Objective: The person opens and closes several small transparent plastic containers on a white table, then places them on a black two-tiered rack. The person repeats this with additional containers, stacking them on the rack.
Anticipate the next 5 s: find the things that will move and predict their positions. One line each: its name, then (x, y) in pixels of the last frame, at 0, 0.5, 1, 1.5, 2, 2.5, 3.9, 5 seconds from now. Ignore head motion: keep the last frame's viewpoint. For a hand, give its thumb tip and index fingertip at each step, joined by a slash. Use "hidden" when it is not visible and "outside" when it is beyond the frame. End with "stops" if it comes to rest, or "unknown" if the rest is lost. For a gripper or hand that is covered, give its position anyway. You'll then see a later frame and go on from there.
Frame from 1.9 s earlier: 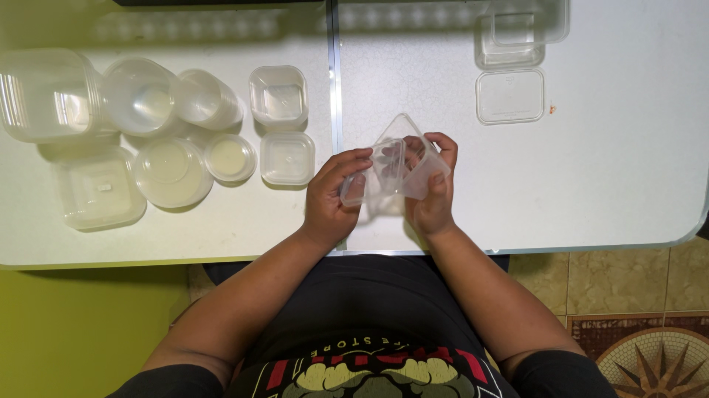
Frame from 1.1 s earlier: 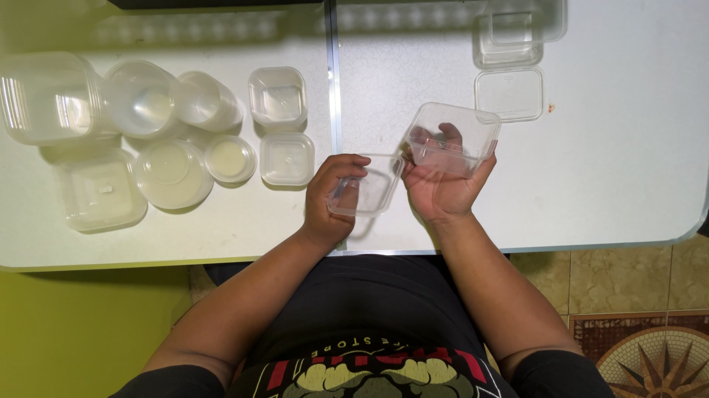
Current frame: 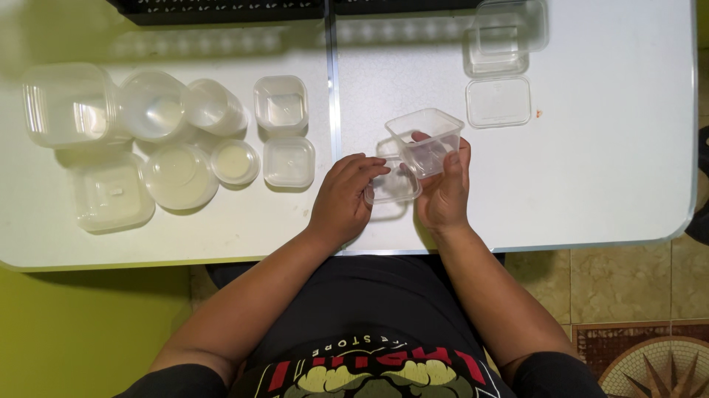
clear rectangular plastic container: (425, 142) (433, 143) (414, 148) (383, 160) (380, 169) (378, 163) (531, 2) outside
left hand: (369, 187)/(384, 171) (368, 205)/(394, 180) (365, 202)/(384, 181) (354, 189)/(349, 168) (341, 186)/(338, 159) (341, 181)/(338, 146) (496, 56)/outside (499, 35)/outside
right hand: (454, 152)/(443, 135) (446, 160)/(464, 144) (405, 188)/(466, 134) (371, 212)/(411, 161) (401, 185)/(417, 156) (406, 176)/(413, 147) (553, 53)/(570, 25) (544, 14)/outside

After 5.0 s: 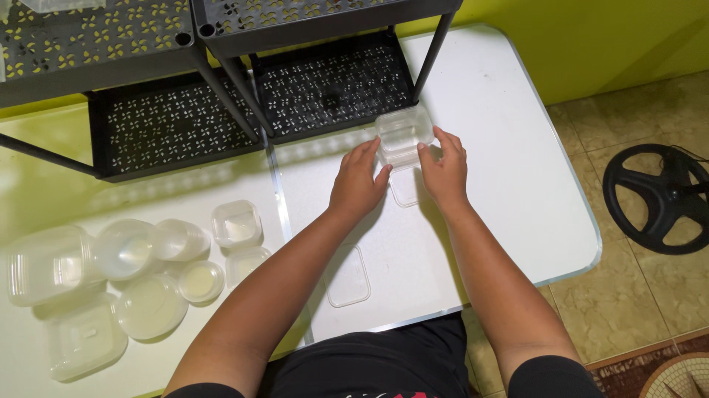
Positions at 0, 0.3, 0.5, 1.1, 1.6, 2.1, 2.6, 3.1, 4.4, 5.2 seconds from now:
clear rectangular plastic lid: (347, 276) (347, 276) (347, 276) (342, 281) (338, 286) (319, 282) (329, 263) (329, 262) (335, 263) (333, 266)
left hand: (389, 168)/(377, 137) (390, 171)/(376, 137) (383, 171)/(372, 138) (349, 316)/(343, 248) (337, 329)/(328, 278) (261, 289)/(298, 274) (280, 286)/(290, 267) (282, 288)/(286, 262) stops
right hand: (421, 147)/(433, 128) (419, 148)/(433, 127) (423, 150)/(441, 123) (359, 248)/(357, 232) (340, 267)/(338, 253) (329, 277)/(324, 260) (343, 267)/(341, 252) (340, 272)/(340, 252) (347, 265)/(346, 253) (348, 275)/(350, 263)

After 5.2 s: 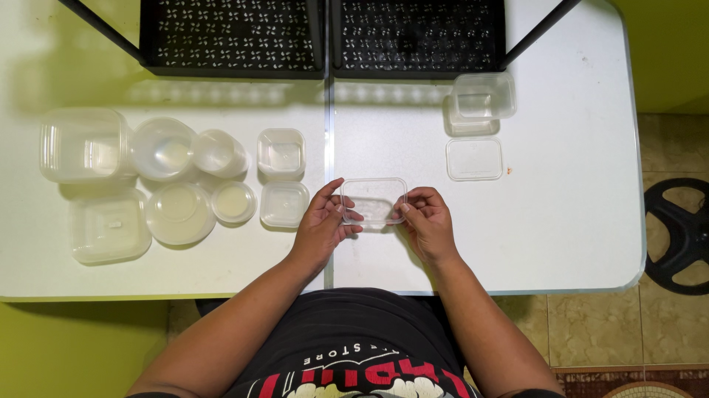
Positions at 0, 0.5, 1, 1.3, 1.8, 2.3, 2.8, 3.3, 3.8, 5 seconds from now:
clear rectangular plastic lid: (373, 201) (378, 199) (381, 190) (426, 175) (490, 144) (492, 137) stops
left hand: (343, 207)/(344, 181) (348, 211)/(348, 183) (353, 201)/(351, 175) (406, 185)/(403, 156) (468, 168)/(466, 134) (470, 166)/(470, 134) (472, 162)/(471, 131) (471, 162)/(469, 132) stops
right hand: (405, 206)/(409, 195) (407, 196)/(409, 187) (413, 195)/(411, 182) (458, 186)/(464, 165) (503, 156)/(520, 136) (495, 155)/(513, 139) (482, 160)/(511, 140) (479, 163)/(508, 143) (489, 157)/(505, 148) (488, 153)/(502, 143)

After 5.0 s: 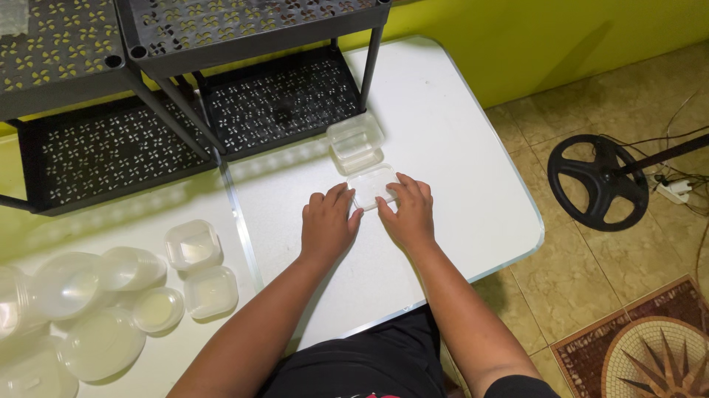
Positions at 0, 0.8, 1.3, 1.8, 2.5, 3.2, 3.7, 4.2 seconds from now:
clear plastic container with lid: hidden hidden outside outside outside outside outside (222, 242)
left hand: (360, 214)/(351, 191) (352, 219)/(341, 193) (302, 285)/(290, 255) (266, 340)/(262, 301) outside outside outside (208, 281)/(194, 246)
right hand: (378, 202)/(388, 190) (379, 199)/(390, 182) (341, 236)/(345, 218) (260, 308)/(252, 290) outside outside outside (250, 229)/(254, 193)

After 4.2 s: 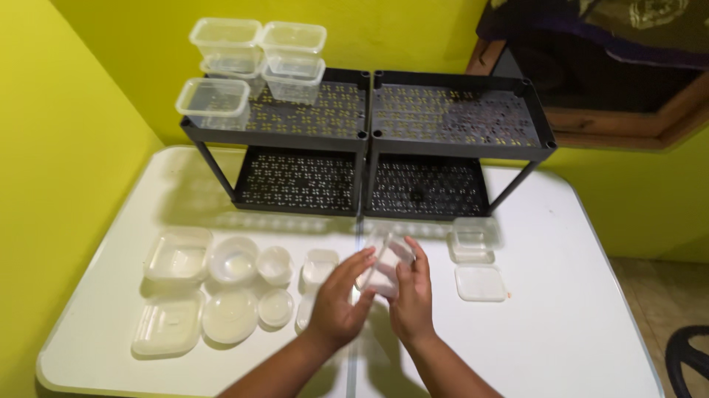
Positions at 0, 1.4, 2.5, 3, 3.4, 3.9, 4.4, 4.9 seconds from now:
clear plastic container with lid: (384, 264) (401, 300) (399, 296) (399, 295) (399, 295) (399, 295) (394, 293) (394, 293)
left hand: (374, 288)/(372, 258) (388, 323)/(388, 297) (383, 321)/(387, 295) (379, 314)/(384, 293) (378, 314)/(384, 293) (380, 316)/(382, 294) (378, 315)/(378, 293) (375, 312)/(379, 294)
right hand: (402, 263)/(406, 238) (401, 306)/(417, 278) (395, 310)/(416, 275) (390, 312)/(417, 274) (391, 312)/(418, 275) (389, 317)/(416, 274) (388, 316)/(405, 280) (388, 315)/(405, 282)

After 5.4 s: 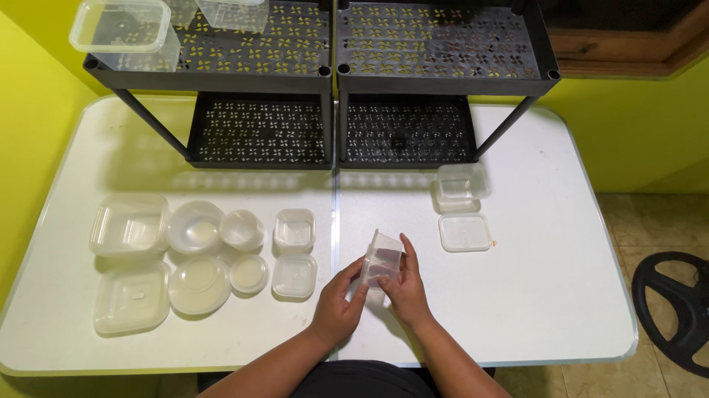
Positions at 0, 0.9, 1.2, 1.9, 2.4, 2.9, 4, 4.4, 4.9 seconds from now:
clear plastic container with lid: (382, 260) (367, 264) (369, 267) (369, 266) (367, 268) (366, 268) (377, 260) stops
left hand: (365, 287)/(364, 260) (347, 280)/(351, 261) (346, 277)/(356, 264) (348, 276)/(359, 262) (347, 275)/(357, 264) (343, 274)/(357, 263) (359, 281)/(363, 264) (366, 286)/(365, 263) (365, 284)/(365, 263)
right hand: (378, 277)/(400, 238) (367, 291)/(384, 243) (366, 292)/(380, 252) (367, 289)/(378, 252) (363, 292)/(373, 258) (362, 292)/(373, 258) (376, 279)/(383, 253) (382, 274)/(383, 252) (387, 273)/(400, 242)

